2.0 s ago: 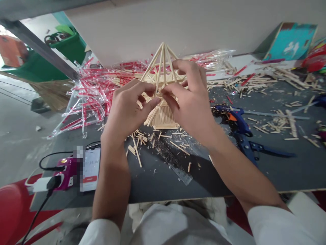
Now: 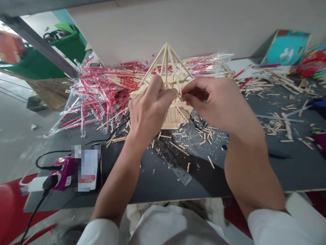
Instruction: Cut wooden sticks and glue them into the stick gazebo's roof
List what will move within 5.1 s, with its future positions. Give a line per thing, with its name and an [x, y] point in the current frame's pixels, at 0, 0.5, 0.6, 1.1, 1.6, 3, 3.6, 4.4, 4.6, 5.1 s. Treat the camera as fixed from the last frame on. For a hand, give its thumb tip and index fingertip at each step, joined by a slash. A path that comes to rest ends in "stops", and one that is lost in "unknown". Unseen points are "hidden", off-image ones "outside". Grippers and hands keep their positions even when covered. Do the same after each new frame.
thin wooden stick: [179, 148] [179, 148] [179, 148] [179, 148] [177, 150] [160, 104] [157, 96] [157, 97] [157, 96] [180, 93]
left hand: [175, 95]/[176, 93] [177, 95]/[174, 92] [171, 91]/[168, 89] [131, 94]/[131, 96] [122, 102]/[120, 101] [154, 95]/[158, 96] [151, 90]/[156, 95] [155, 94]/[158, 92] [155, 94]/[158, 92] [158, 87]/[155, 82]
right hand: [185, 98]/[182, 99] [188, 96]/[187, 96] [195, 91]/[197, 93] [203, 128]/[193, 127] [187, 155]/[177, 149] [153, 112]/[159, 113] [149, 105]/[155, 109] [149, 105]/[155, 108] [150, 104]/[155, 109] [181, 109]/[180, 109]

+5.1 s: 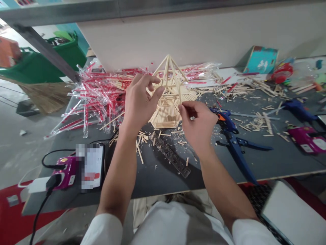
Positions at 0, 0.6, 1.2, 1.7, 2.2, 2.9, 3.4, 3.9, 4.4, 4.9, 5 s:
thin wooden stick: [180, 94] [178, 92] [178, 93] [178, 93] [178, 93] [199, 92] [183, 144] stops
left hand: [162, 89]/[160, 85] [168, 89]/[161, 86] [167, 90]/[162, 86] [170, 90]/[162, 86] [167, 90]/[163, 86] [168, 88]/[163, 82] [145, 80]/[147, 82] [156, 89]/[160, 90] [158, 97]/[160, 92] [155, 95]/[156, 88] [156, 98]/[157, 93]
right hand: [182, 106]/[180, 107] [183, 104]/[181, 106] [182, 104]/[181, 106] [181, 104]/[180, 106] [181, 104]/[181, 107] [198, 104]/[197, 105] [193, 147]/[190, 147] [191, 147]/[188, 147] [196, 143]/[190, 141] [210, 137]/[205, 132] [214, 133]/[209, 128]

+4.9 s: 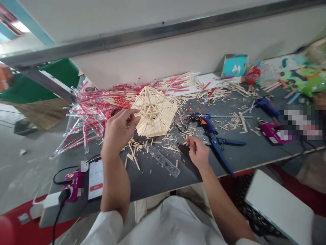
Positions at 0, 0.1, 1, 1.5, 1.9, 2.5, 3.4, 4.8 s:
clear plastic ruler: [165, 161] [165, 161] [165, 161] [165, 161] [165, 161] [165, 161] [161, 159] [163, 111]
left hand: [139, 117]/[140, 111] [139, 121]/[140, 116] [146, 128]/[143, 130] [139, 123]/[139, 124] [130, 156]/[131, 155] [142, 156]/[139, 154] [145, 149]/[139, 150] [148, 120]/[144, 119]

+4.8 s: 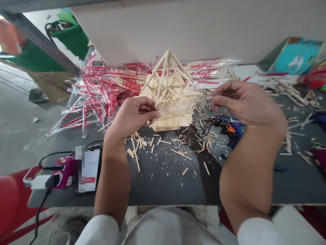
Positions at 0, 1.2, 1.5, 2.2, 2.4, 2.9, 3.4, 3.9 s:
clear plastic ruler: [184, 106] [187, 103] [186, 102] [186, 104] [186, 104] [186, 103] [186, 103] [187, 129]
left hand: [161, 115]/[156, 113] [162, 111]/[156, 111] [161, 111]/[154, 107] [160, 111]/[153, 105] [160, 111]/[153, 105] [160, 111]/[154, 106] [161, 112]/[154, 106] [163, 143]/[158, 125]
right hand: [210, 100]/[214, 97] [214, 98]/[219, 97] [214, 98]/[219, 96] [213, 102]/[217, 97] [213, 102]/[218, 97] [214, 101]/[219, 97] [214, 101]/[218, 96] [213, 127]/[215, 122]

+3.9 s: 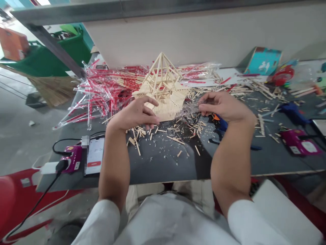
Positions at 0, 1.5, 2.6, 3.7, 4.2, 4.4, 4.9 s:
clear plastic ruler: [178, 112] [162, 163] [172, 161] [173, 159] [171, 155] stops
thin wooden stick: [175, 140] [177, 141] [168, 138] [170, 138] [167, 135] stops
left hand: [160, 120]/[156, 108] [152, 132]/[152, 134] [169, 130]/[166, 132] [168, 130]/[167, 130] [165, 128]/[164, 127] stops
right hand: [197, 109]/[199, 107] [187, 146]/[182, 146] [167, 133]/[169, 128] [167, 131]/[169, 129] [164, 135]/[166, 131] stops

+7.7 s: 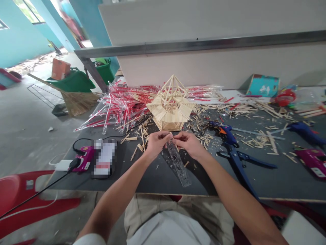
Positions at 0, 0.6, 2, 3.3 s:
clear plastic ruler: [178, 164] [177, 159] [174, 157] [177, 159]
thin wooden stick: [175, 143] [174, 142] [169, 136] [173, 140]
left hand: [174, 134]/[172, 135] [172, 133]/[170, 134] [168, 131]/[167, 132] [171, 139]/[174, 140]

